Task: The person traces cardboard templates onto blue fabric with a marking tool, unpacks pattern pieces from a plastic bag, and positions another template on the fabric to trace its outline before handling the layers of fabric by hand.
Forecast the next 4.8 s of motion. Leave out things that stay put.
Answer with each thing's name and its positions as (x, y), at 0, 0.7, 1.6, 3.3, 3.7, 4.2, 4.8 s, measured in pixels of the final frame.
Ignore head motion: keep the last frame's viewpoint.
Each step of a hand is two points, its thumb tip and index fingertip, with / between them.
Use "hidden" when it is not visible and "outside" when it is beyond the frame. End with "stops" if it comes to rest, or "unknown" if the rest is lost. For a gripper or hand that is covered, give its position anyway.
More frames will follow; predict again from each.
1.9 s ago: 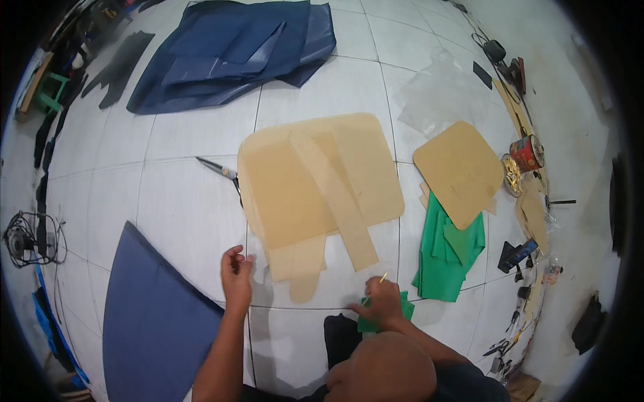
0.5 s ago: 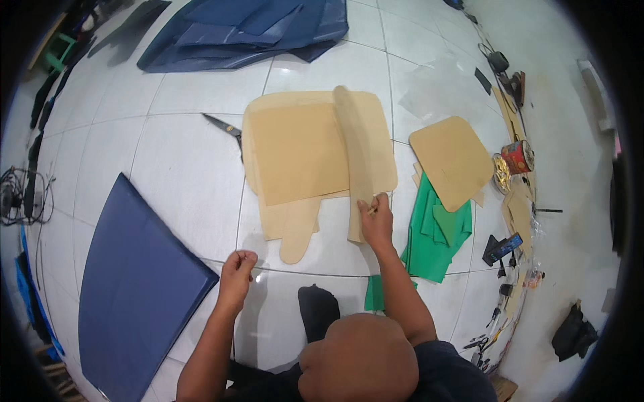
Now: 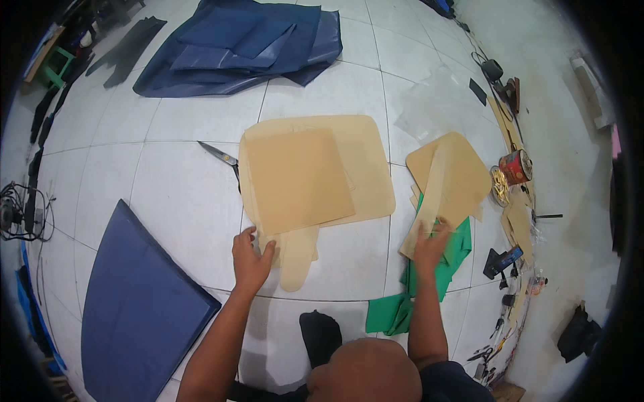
curved cardboard strip template with rounded tip: (296, 259) (296, 259) (305, 222) (156, 300) (87, 327) (111, 332) (134, 326)
long cardboard strip template: (431, 199) (417, 232) stops
square cardboard template: (299, 179) (365, 169) (447, 177) stops
thin yellow marking tool: (435, 227) (428, 208) (335, 170) (292, 214) (136, 266) (146, 346) (168, 317)
left hand: (272, 246)/(256, 232) (273, 246)/(254, 226) (311, 261)/(288, 238) (111, 330)/(117, 312) (53, 346)/(56, 335) (124, 356)/(126, 352) (156, 356)/(149, 351)
right hand: (419, 224)/(434, 221) (416, 203)/(421, 204) (298, 193)/(331, 168) (277, 229)/(282, 208) (151, 294)/(142, 274) (145, 358)/(146, 344) (166, 329)/(168, 321)

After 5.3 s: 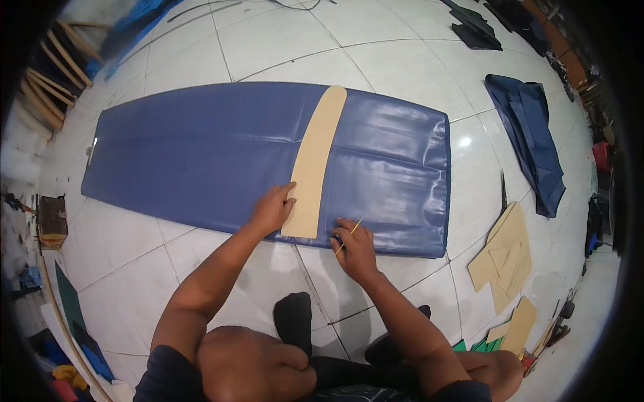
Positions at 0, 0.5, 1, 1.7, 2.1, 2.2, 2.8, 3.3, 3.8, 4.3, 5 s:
thin yellow marking tool: (347, 237) (335, 243) (336, 152) (329, 137) (335, 135) (333, 134) (334, 140) (331, 135) (336, 118) (337, 113) (336, 118)
left hand: (292, 201)/(292, 183) (290, 227)/(292, 200) (286, 231)/(289, 203) (287, 235)/(289, 206) unknown
right hand: (333, 242)/(336, 232) (319, 251)/(320, 231) (319, 161)/(325, 142) (310, 149)/(316, 129) (318, 148)/(322, 128) (319, 148)/(322, 128) (319, 150)/(322, 129) (318, 144)/(322, 123) (320, 135)/(323, 110) (322, 129)/(324, 106) (320, 135)/(323, 110)

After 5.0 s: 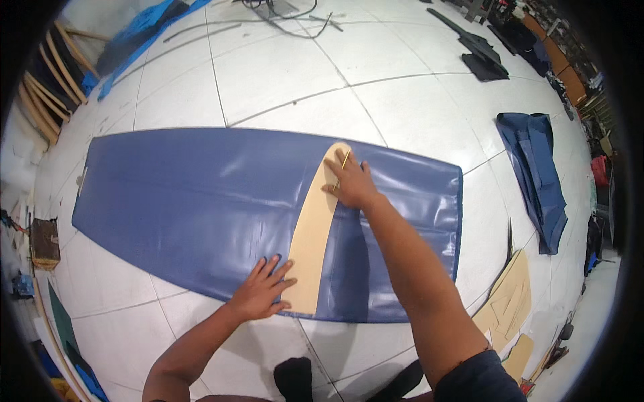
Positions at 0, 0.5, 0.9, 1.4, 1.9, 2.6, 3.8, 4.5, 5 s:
thin yellow marking tool: (342, 171) (342, 166) (360, 155) (381, 224) (310, 311) (299, 307) (304, 306) (326, 295) (329, 258)
left hand: (289, 306)/(294, 280) (290, 304)/(302, 266) (291, 304)/(304, 267) (290, 299)/(304, 261) (289, 295)/(304, 259) (291, 293)/(306, 258) (291, 293)/(313, 265) (294, 295)/(314, 266) (315, 290)/(314, 278)
right hand: (324, 190)/(327, 160) (323, 189)/(327, 160) (352, 150)/(351, 141) (383, 222)/(376, 218) (305, 310)/(301, 304) (293, 308)/(290, 303) (303, 308)/(302, 302) (315, 297)/(314, 292) (325, 261)/(323, 257)

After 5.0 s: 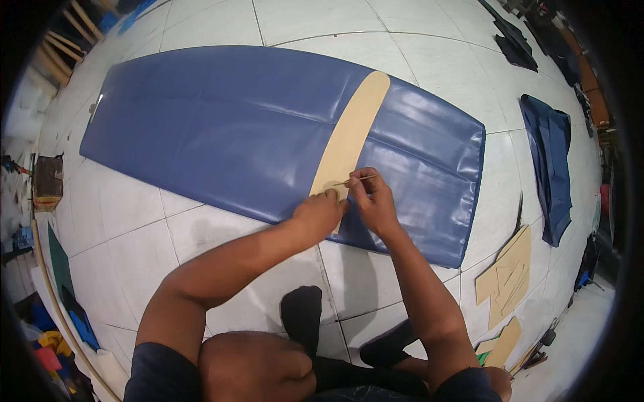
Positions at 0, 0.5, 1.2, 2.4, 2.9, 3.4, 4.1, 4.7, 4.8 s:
thin yellow marking tool: (356, 180) (310, 205) (324, 168) (352, 112) (356, 97) (373, 79) (387, 76) stops
left hand: (335, 215)/(334, 204) (335, 243)/(334, 228) (334, 226)/(334, 211) (345, 174)/(348, 159) (350, 148)/(354, 135) (363, 121)/(361, 115) (350, 134)/(364, 101) (349, 136)/(368, 98) (349, 135)/(369, 96)
right hand: (352, 181)/(349, 178) (306, 212)/(306, 211) (318, 176)/(320, 172) (349, 113)/(350, 111) (359, 96)/(358, 96) (370, 78)/(370, 78) (382, 75)/(382, 75) (386, 78)/(386, 78) (385, 79)/(386, 79)

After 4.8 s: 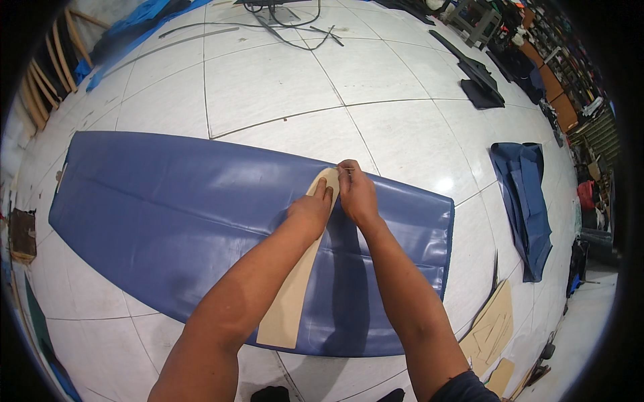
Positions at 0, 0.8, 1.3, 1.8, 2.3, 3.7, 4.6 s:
thin yellow marking tool: (346, 170) (349, 179) (348, 189) (338, 206) (309, 268) (337, 265) (312, 267)
left hand: (305, 237)/(326, 189) (311, 226)/(332, 186) (301, 238)/(331, 187) (303, 238)/(333, 186) (299, 240)/(330, 186) (284, 301)/(308, 249) (282, 297)/(309, 246)
right hand: (342, 170)/(344, 168) (348, 181)/(349, 176) (346, 191)/(347, 187) (336, 213)/(339, 208) (317, 273)/(316, 266) (331, 268)/(331, 264) (314, 271)/(316, 267)

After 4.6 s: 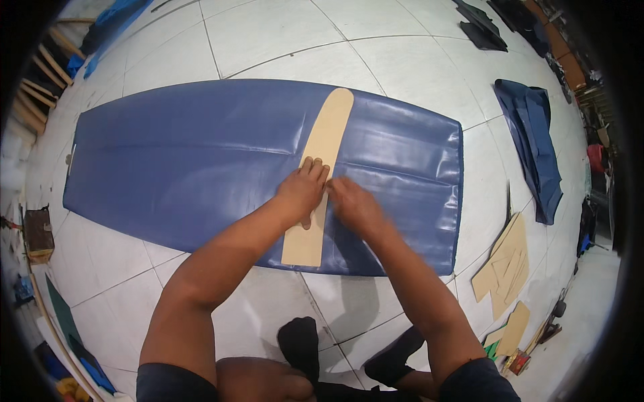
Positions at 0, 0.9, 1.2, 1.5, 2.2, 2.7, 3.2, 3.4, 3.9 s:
thin yellow marking tool: (330, 185) (322, 225) (322, 227) (318, 244) (320, 248) (321, 256) (321, 256) (322, 257) (297, 255)
right hand: (332, 189)/(333, 185) (327, 234)/(324, 227) (324, 239)/(325, 234) (320, 249)/(325, 249) (321, 256)/(326, 254) (322, 260)/(324, 257) (322, 262)/(325, 259) (323, 264)/(325, 261) (303, 259)/(303, 257)

